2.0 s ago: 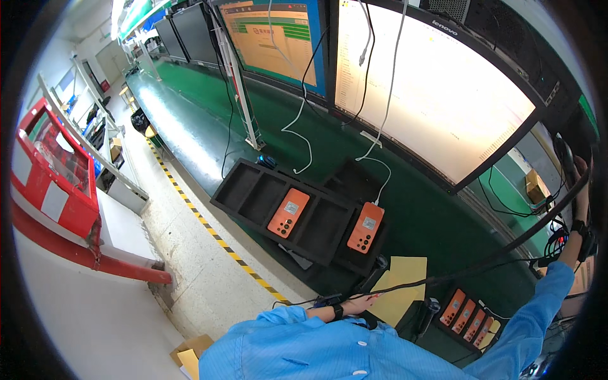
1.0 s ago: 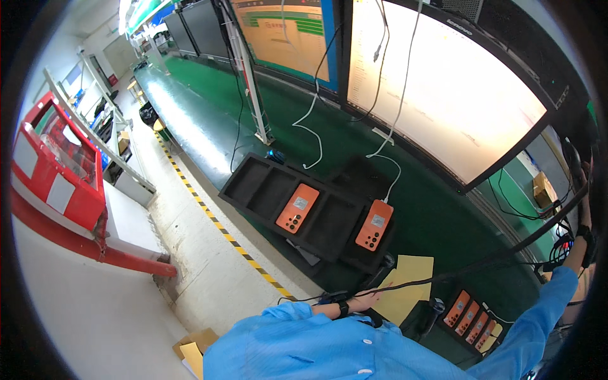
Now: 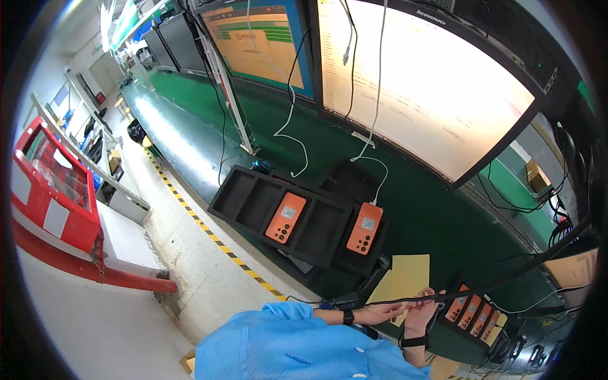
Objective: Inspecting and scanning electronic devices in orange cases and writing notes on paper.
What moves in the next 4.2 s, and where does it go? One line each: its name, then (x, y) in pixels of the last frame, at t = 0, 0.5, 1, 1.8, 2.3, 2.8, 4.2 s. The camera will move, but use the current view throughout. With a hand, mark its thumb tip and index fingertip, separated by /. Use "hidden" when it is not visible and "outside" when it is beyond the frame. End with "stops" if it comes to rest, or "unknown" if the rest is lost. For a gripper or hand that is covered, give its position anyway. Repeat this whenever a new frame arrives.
red pen: (415, 301) (474, 286) (443, 287) (417, 307) (407, 314) (394, 318) (389, 304)
left hand: (403, 309)/(400, 316) (233, 319)/(249, 258) (162, 340)/(103, 291) (150, 358)/(89, 307) unknown
right hand: (442, 289)/(426, 290) (487, 279)/(476, 282) (466, 266)/(464, 251) (447, 296)/(441, 295) (391, 309)/(390, 304) (392, 312)/(393, 306) (392, 300)/(393, 293)

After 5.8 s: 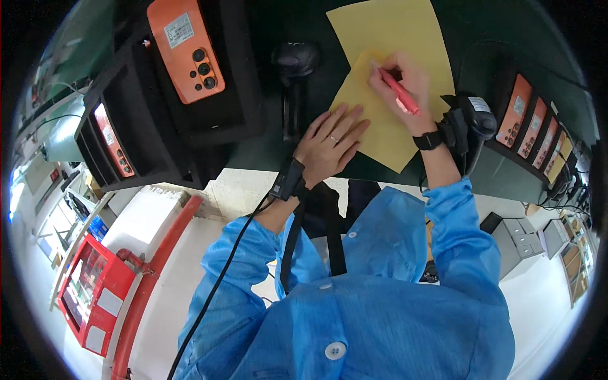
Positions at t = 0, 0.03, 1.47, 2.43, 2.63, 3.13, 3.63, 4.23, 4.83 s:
red pen: (397, 89) (398, 89) (406, 104) (408, 105) (418, 113) (418, 114) (408, 116) (421, 118) (379, 110)
right hand: (373, 66)/(386, 69) (374, 67)/(386, 69) (386, 76)/(398, 80) (391, 83)/(404, 86) (400, 85)/(414, 90) (400, 88)/(412, 93) (391, 94)/(402, 95) (402, 91)/(414, 94) (358, 86)/(374, 89)

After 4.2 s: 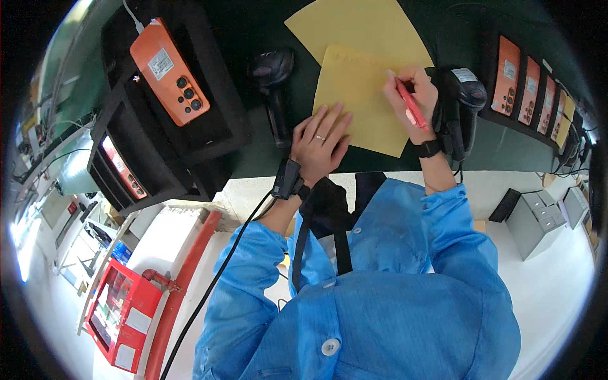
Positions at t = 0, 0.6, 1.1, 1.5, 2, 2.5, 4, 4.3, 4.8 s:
red pen: (408, 101) (363, 101) (369, 100) (369, 83) (372, 83) (367, 99) (366, 103) (370, 102) (374, 105)
left hand: (346, 137)/(349, 117) (347, 137)/(348, 116) (345, 134)/(348, 114) (354, 126)/(351, 106) (354, 124)/(354, 105) (349, 135)/(348, 121) (347, 135)/(349, 116) stops
right hand: (383, 78)/(396, 79) (339, 82)/(354, 82) (350, 81)/(357, 81) (350, 69)/(363, 70) (352, 69)/(364, 70) (353, 79)/(358, 79) (344, 85)/(359, 82) (351, 83)/(363, 82) (351, 85)/(364, 85)

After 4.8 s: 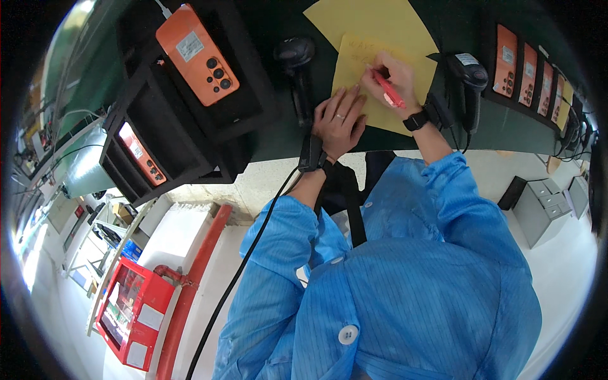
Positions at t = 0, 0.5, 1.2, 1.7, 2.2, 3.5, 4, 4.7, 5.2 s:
red pen: (387, 87) (393, 86) (392, 91) (411, 95) (410, 96) (413, 100) (414, 99) (419, 102) (397, 112)
right hand: (365, 70)/(377, 70) (370, 73)/(382, 69) (376, 72)/(387, 74) (394, 73)/(404, 76) (393, 75)/(403, 77) (400, 79)/(411, 82) (401, 77)/(412, 81) (404, 82)/(415, 86) (384, 94)/(395, 89)

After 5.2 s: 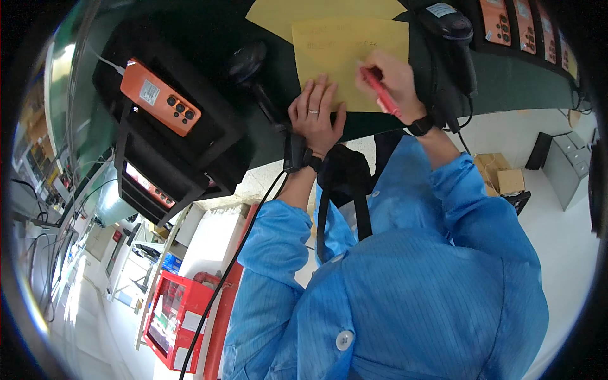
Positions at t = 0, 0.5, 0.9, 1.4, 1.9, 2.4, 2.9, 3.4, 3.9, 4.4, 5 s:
red pen: (379, 90) (348, 87) (347, 88) (348, 89) (351, 88) (349, 89) (349, 90) (369, 84) (418, 65) (381, 45) (396, 89)
right hand: (360, 73)/(370, 65) (325, 78)/(332, 68) (326, 82)/(335, 71) (326, 80)/(336, 70) (330, 78)/(339, 67) (330, 80)/(339, 70) (329, 82)/(338, 70) (340, 73)/(350, 65) (391, 63)/(398, 65) (365, 41)/(364, 44) (365, 71)/(375, 104)

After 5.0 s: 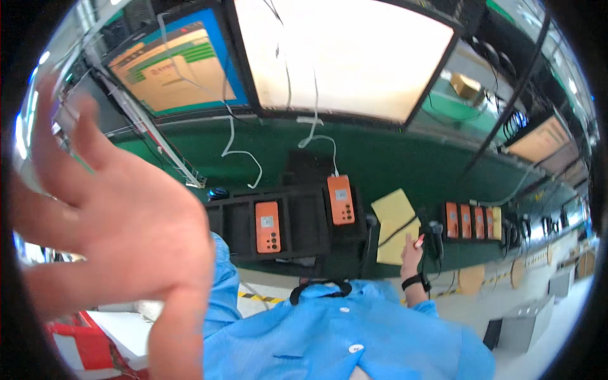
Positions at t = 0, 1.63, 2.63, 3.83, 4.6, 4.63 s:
red pen: (419, 241) (413, 256) (413, 257) (416, 258) (426, 252) (426, 252)
left hand: (172, 360)/(40, 271) (379, 274)/(385, 265) (379, 276)/(384, 266) (377, 277)/(383, 266) (384, 282)/(389, 268) (385, 282)/(390, 268)
right hand: (411, 235)/(410, 248) (403, 249)/(408, 248) (404, 250)/(410, 249) (407, 250)/(413, 250) (421, 244)/(424, 242) (421, 245)/(424, 242)

